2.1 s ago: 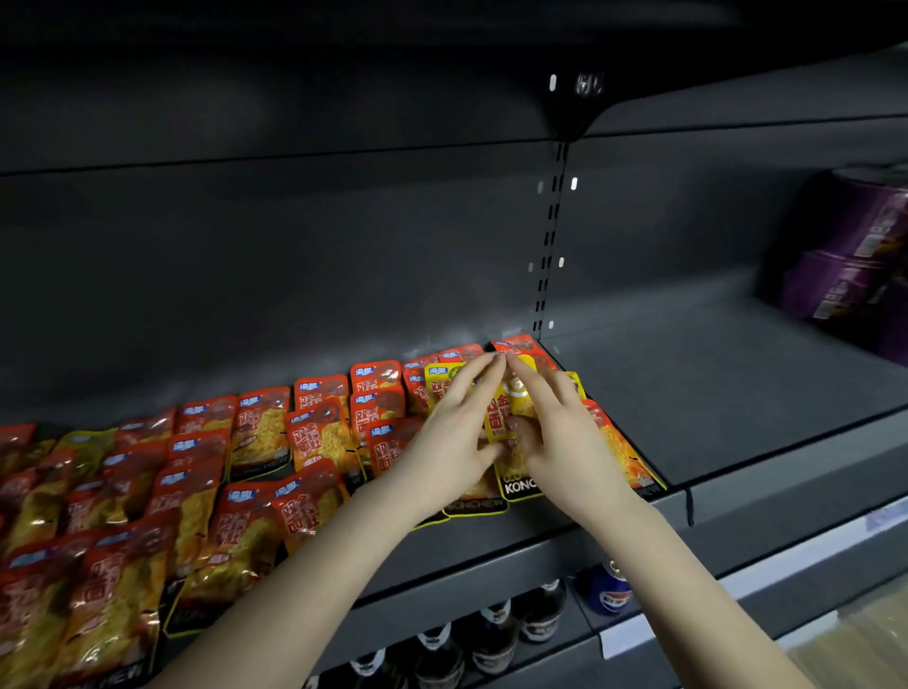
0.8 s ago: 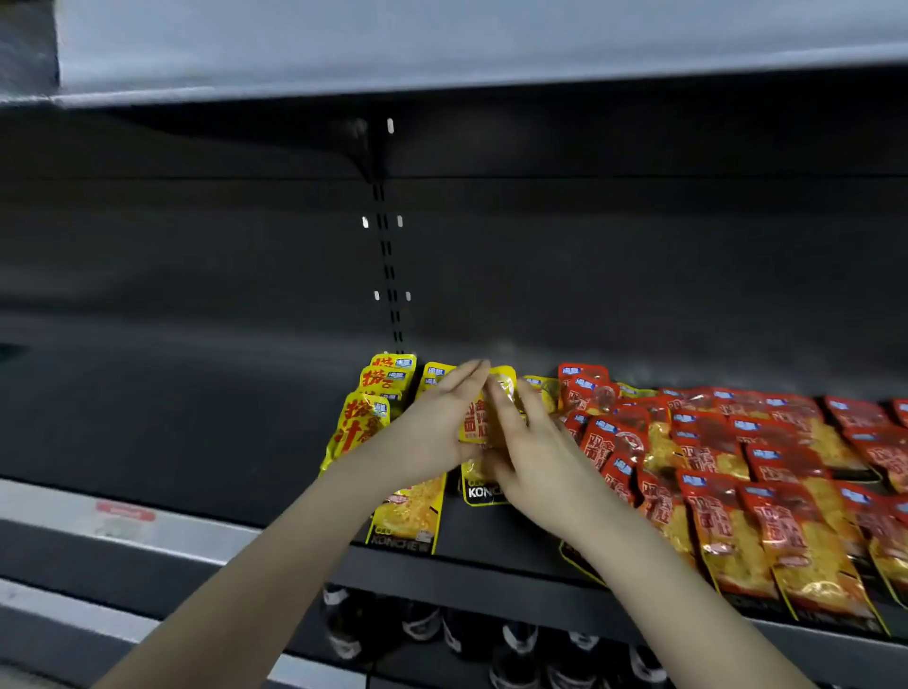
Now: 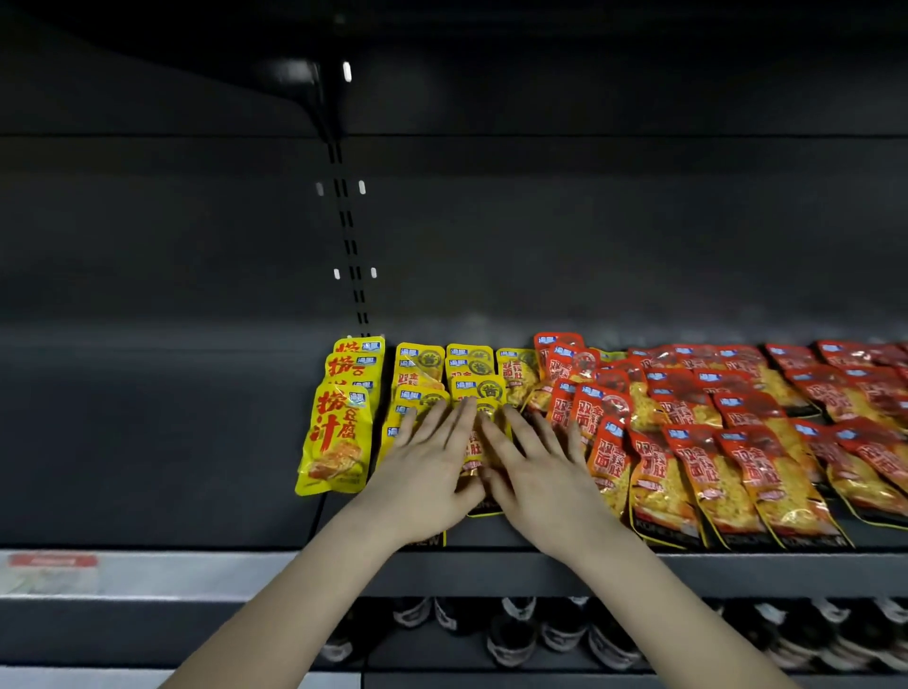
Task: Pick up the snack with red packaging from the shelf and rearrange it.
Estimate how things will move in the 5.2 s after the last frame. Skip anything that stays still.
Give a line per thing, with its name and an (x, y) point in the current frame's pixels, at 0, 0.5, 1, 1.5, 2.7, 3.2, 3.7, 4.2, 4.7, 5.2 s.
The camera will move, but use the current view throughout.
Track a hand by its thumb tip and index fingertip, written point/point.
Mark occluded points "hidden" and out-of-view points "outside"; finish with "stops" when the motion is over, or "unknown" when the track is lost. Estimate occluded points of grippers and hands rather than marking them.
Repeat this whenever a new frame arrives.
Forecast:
left hand: (484, 468)/(476, 390) (485, 472)/(480, 399) (490, 467)/(488, 397) (563, 425)/(574, 350) outside outside outside outside outside (832, 336)/(859, 288)
right hand: (485, 468)/(478, 414) (483, 466)/(480, 417) (485, 472)/(492, 438) (573, 426)/(578, 397) outside outside outside outside outside outside/(899, 319)

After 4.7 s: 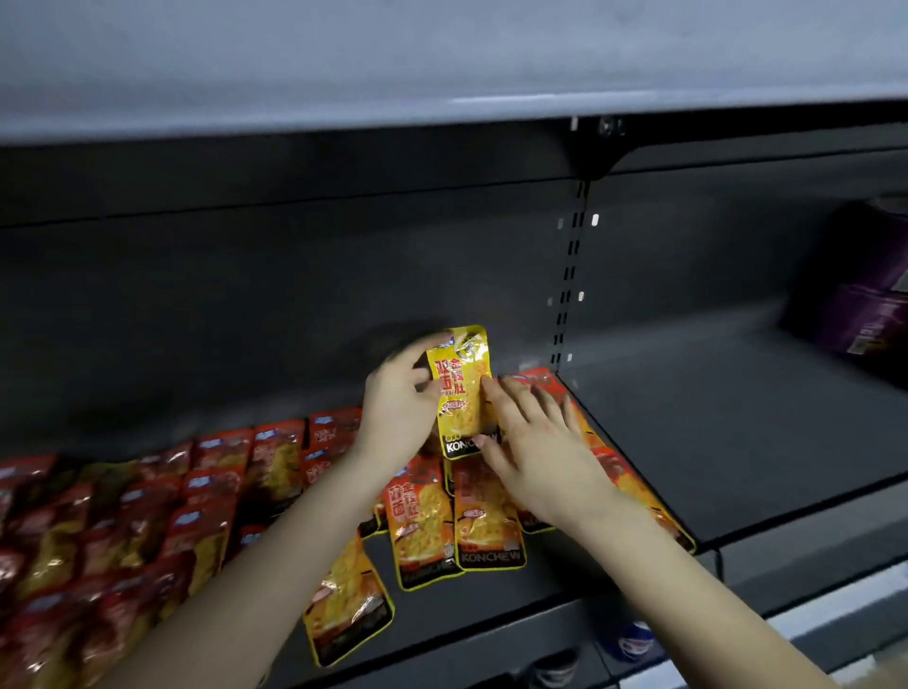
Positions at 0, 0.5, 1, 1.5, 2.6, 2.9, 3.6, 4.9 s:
yellow Konchew snack packet: (463, 391) (274, 434) outside outside outside outside outside outside
left hand: (437, 381)/(461, 334) (238, 432)/(257, 373) outside outside outside outside outside (254, 567)/(279, 481)
right hand: (473, 430)/(483, 370) (268, 479)/(295, 403) outside outside outside outside outside (255, 580)/(291, 535)

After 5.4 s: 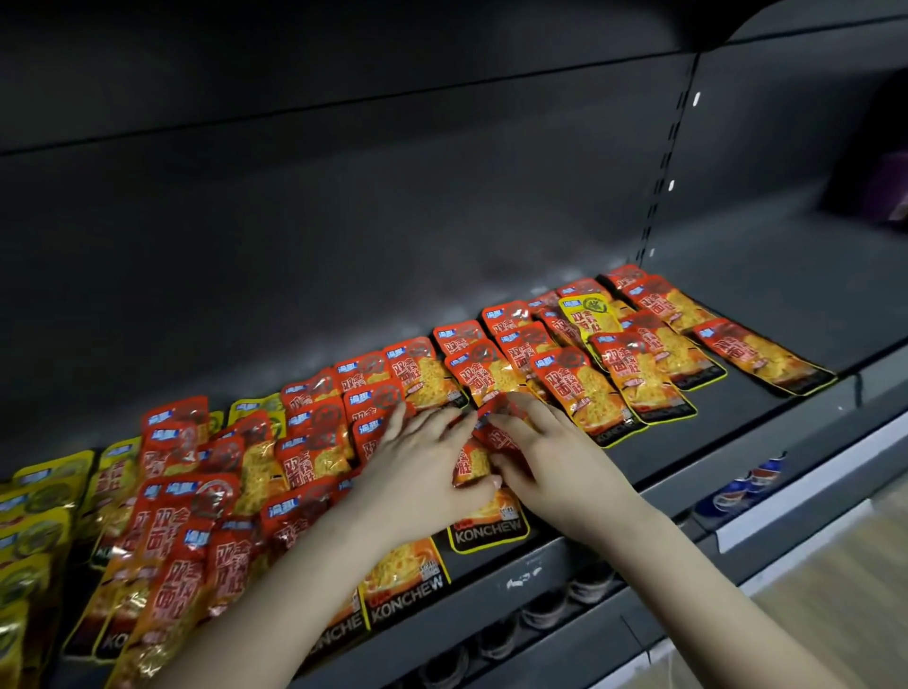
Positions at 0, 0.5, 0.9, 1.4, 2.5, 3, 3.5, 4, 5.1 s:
yellow Konchew snack packet: (592, 318) (592, 318) (592, 318) (592, 318) (592, 318) (592, 318) (592, 318) (592, 320) (374, 301)
red Konchew snack packet: (485, 486) (484, 483) (471, 478) (484, 453) (595, 425) (617, 412) (628, 409) stops
red Konchew snack packet: hidden hidden hidden (430, 502) (581, 461) (586, 450) stops
left hand: (501, 470)/(481, 396) (507, 480)/(489, 390) (486, 471)/(471, 378) (492, 452)/(485, 362) (599, 430)/(576, 349) (597, 385)/(594, 330) (600, 352)/(603, 311) (594, 343)/(590, 305) (382, 335)/(345, 259)
right hand: (496, 453)/(487, 418) (494, 458)/(488, 419) (472, 451)/(468, 405) (482, 430)/(480, 382) (584, 416)/(577, 380) (602, 394)/(593, 363) (622, 358)/(615, 329) (599, 341)/(600, 313) (393, 337)/(375, 272)

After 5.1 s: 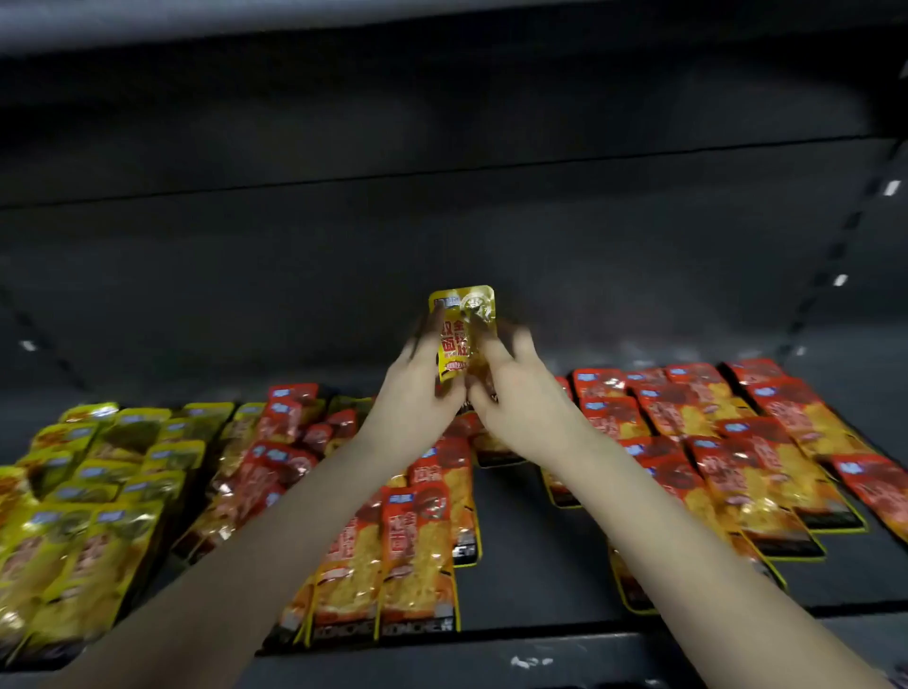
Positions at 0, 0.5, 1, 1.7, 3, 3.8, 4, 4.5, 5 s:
yellow Konchew snack packet: (463, 341) (241, 398) (145, 446) (76, 484) (31, 573) (2, 577) (6, 575) outside (77, 549)
left hand: (461, 374)/(446, 300) (248, 447)/(234, 356) (143, 484)/(133, 397) (65, 513)/(60, 424) outside/(48, 533) outside/(18, 539) outside/(21, 547) outside (50, 625)/(87, 540)
right hand: (469, 379)/(469, 316) (245, 436)/(245, 372) (146, 476)/(152, 412) (59, 518)/(87, 447) (3, 633)/(97, 571) outside/(60, 570) outside/(57, 571) outside/(40, 545) (80, 603)/(114, 536)

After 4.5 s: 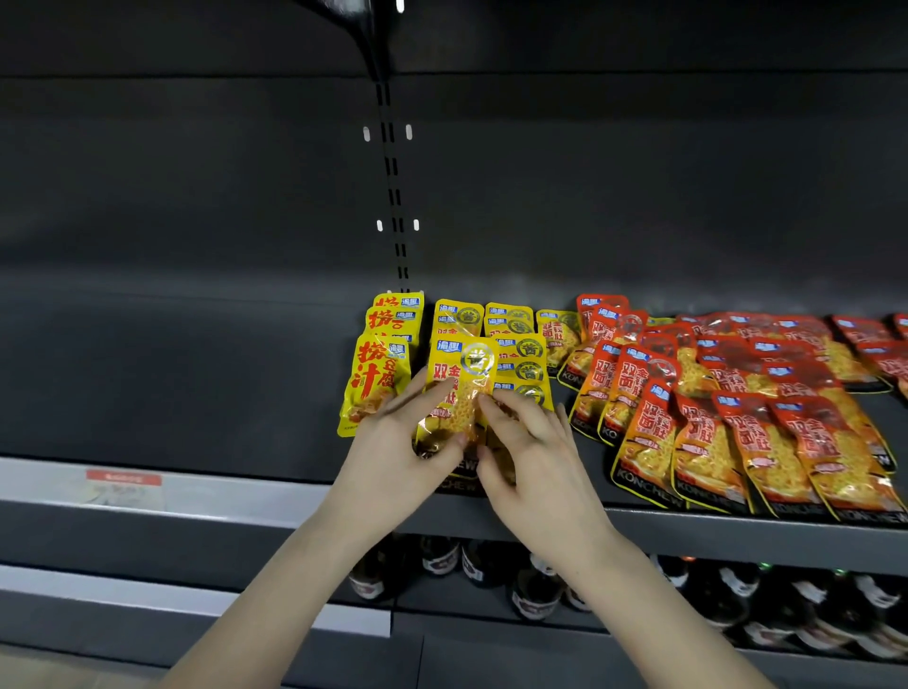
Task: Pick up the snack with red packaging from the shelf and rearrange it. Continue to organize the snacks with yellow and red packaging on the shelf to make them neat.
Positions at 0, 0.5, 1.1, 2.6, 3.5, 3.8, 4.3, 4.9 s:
yellow Konchew snack packet: (458, 395) (521, 407) (522, 428) stops
bunch of red snack packets: (677, 422) (677, 422) (677, 422) (677, 426) (755, 432) (775, 434) (809, 436) (825, 439)
left hand: (461, 434)/(461, 373) (529, 466)/(537, 400) (524, 460)/(531, 444) (678, 458)/(621, 351) (772, 457)/(702, 353) (799, 458)/(724, 353) (837, 466)/(758, 357) (844, 467)/(767, 357)
right hand: (483, 445)/(480, 400) (543, 452)/(544, 402) (555, 457)/(548, 433) (643, 407)/(638, 353) (730, 407)/(719, 354) (753, 409)/(740, 355) (795, 412)/(779, 358) (812, 413)/(795, 359)

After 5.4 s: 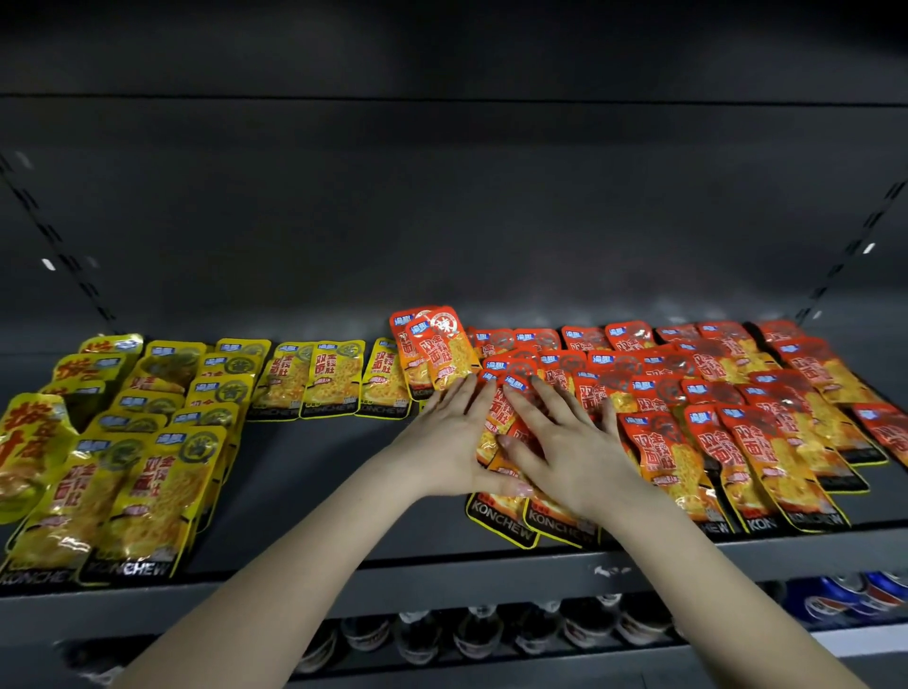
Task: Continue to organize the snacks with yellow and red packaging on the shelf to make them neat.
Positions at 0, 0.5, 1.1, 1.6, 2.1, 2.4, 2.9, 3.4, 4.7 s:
bunch of red snack packets: (542, 448) (549, 447) (527, 432) stops
yellow Konchew snack packet: (332, 376) (332, 376) (332, 376) (332, 376) (299, 392) (294, 410) (290, 438) (258, 443) (97, 477)
left hand: (527, 485)/(496, 373) (499, 469)/(478, 362) (359, 481)/(327, 380) (347, 478)/(322, 392) (347, 497)/(322, 412) (342, 509)/(316, 427) (339, 526)/(319, 442) (294, 492)/(293, 401) (151, 510)/(176, 405)
right hand: (505, 431)/(506, 376) (470, 423)/(474, 371) (320, 434)/(325, 377) (315, 440)/(326, 396) (316, 461)/(321, 416) (313, 476)/(317, 432) (309, 502)/(312, 474) (249, 488)/(282, 437) (146, 495)/(183, 408)

